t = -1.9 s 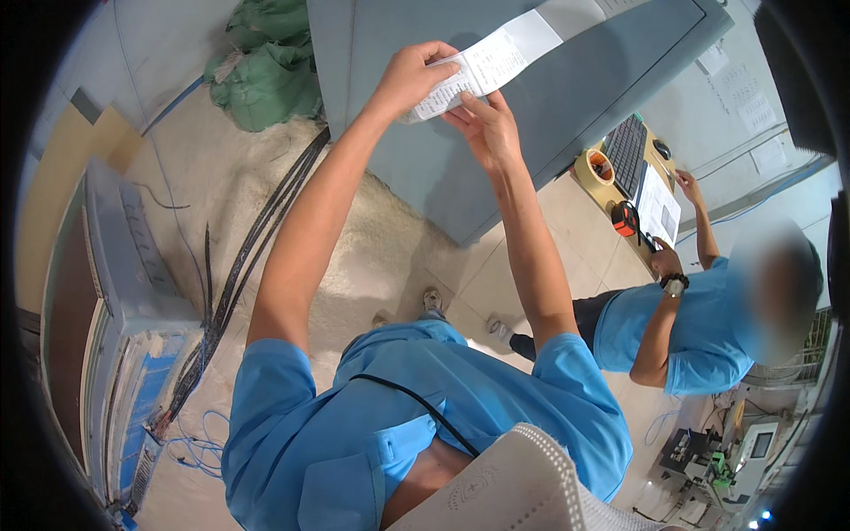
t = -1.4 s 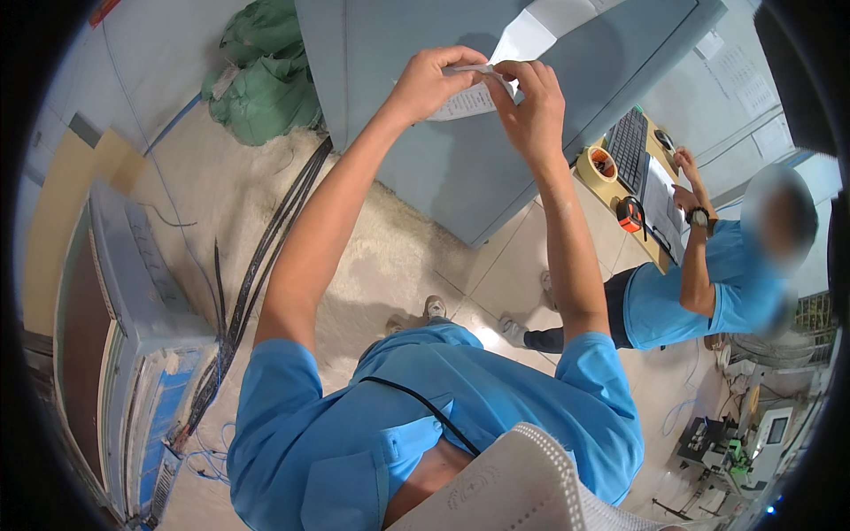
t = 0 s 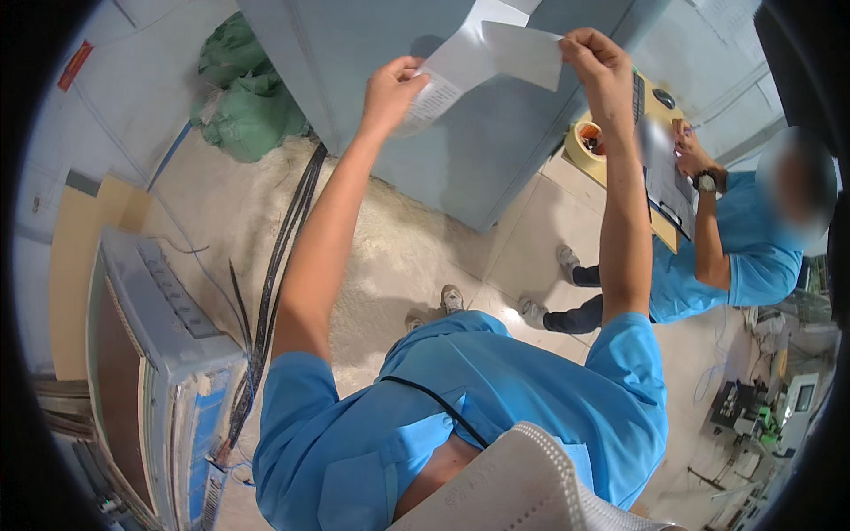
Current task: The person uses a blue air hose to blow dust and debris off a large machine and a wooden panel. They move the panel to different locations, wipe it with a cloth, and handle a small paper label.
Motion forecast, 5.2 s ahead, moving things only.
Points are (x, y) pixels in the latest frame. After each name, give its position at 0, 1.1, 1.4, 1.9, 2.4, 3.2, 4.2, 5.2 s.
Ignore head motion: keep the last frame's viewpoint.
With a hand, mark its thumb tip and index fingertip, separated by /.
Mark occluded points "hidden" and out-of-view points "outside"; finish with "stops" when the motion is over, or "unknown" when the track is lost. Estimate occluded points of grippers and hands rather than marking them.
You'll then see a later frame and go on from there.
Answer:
small white printed label: (432, 100) (416, 312) (387, 348) (384, 344) (382, 339) (398, 307) (433, 33) outside
long white label backing strip: (502, 42) (482, 254) (482, 254) (482, 254) (483, 260) (454, 241) (439, 144) (464, 15)
left hand: (425, 76)/(423, 66) (416, 319)/(422, 320) (392, 350)/(393, 353) (389, 346)/(388, 350) (386, 341)/(373, 340) (403, 313)/(401, 310) (453, 109)/(446, 95) outside
right hand: (559, 45)/(551, 44) (425, 330)/(428, 324) (460, 303)/(466, 302) (533, 287)/(545, 281) (518, 304)/(522, 300) (498, 292)/(497, 293) (470, 94)/(460, 100) outside

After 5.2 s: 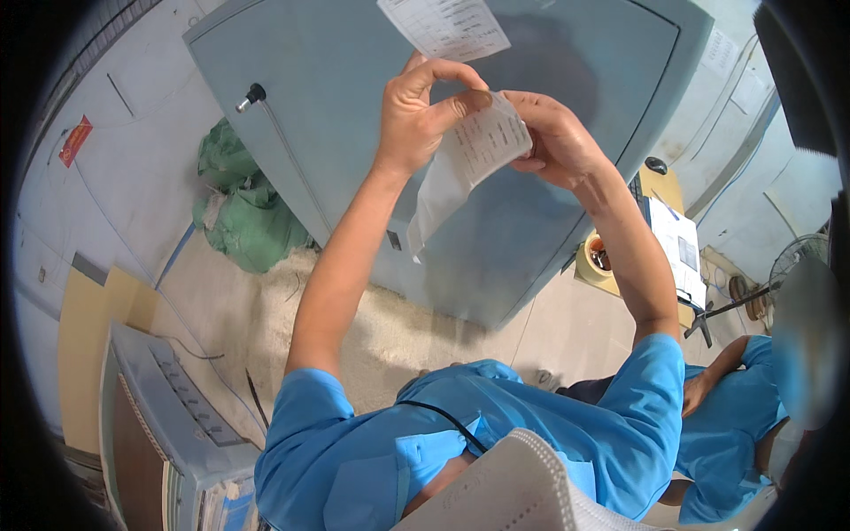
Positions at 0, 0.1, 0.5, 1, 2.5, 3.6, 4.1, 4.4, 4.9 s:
small white printed label: (445, 24) (422, 5) outside outside (308, 421) (168, 443) (130, 415) (112, 396) (107, 391)
long white label backing strip: (462, 162) (457, 144) (482, 146) (491, 151) (466, 194) hidden hidden hidden hidden
orange and black tape measure: hidden hidden hidden hidden (679, 265) (213, 469) (165, 444) (156, 438) (143, 428)
left hand: (485, 99)/(478, 85) (481, 65)/(471, 56) (493, 4)/(480, 6) outside (341, 414)/(334, 400) (213, 465)/(212, 448) (161, 434)/(160, 421) (142, 424)/(145, 419) (127, 413)/(133, 416)
right hand: (504, 97)/(491, 113) (503, 81)/(492, 93) (539, 37)/(530, 40) (509, 40)/(504, 0) (585, 391)/(582, 387) (204, 431)/(206, 428) (157, 405)/(159, 404) (134, 385)/(136, 384) (127, 389)/(129, 388)

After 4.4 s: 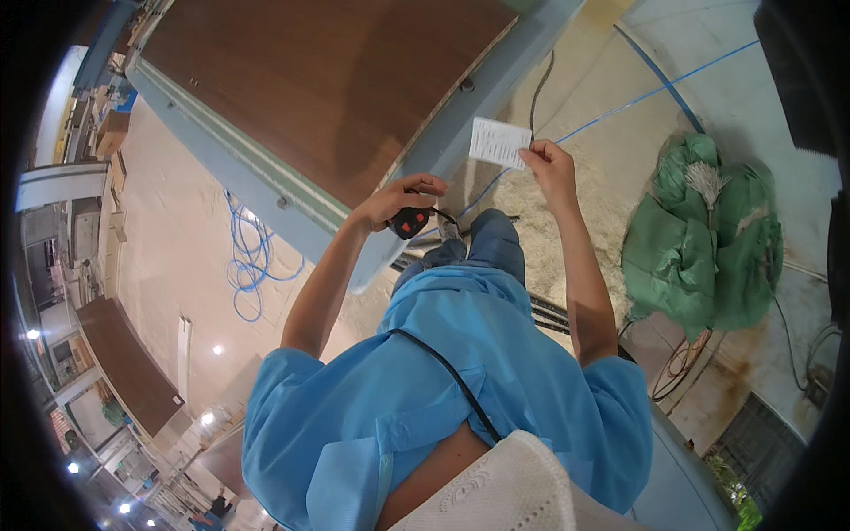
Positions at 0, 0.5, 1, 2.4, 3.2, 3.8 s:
small white printed label: (501, 142) (476, 18) (470, 13) (472, 19) (487, 15) (473, 16)
orange and black tape measure: (409, 220) (417, 88) hidden hidden (406, 102) (417, 129)
left hand: (434, 201)/(445, 187) (436, 56)/(434, 70) (449, 24)/(434, 32) (452, 30)/(435, 32) (419, 74)/(416, 90) (398, 118)/(412, 114)
right hand: (521, 153)/(522, 154) (487, 35)/(489, 39) (477, 37)/(477, 43) (479, 41)/(486, 53) (437, 26)/(447, 6) (410, 106)/(397, 100)

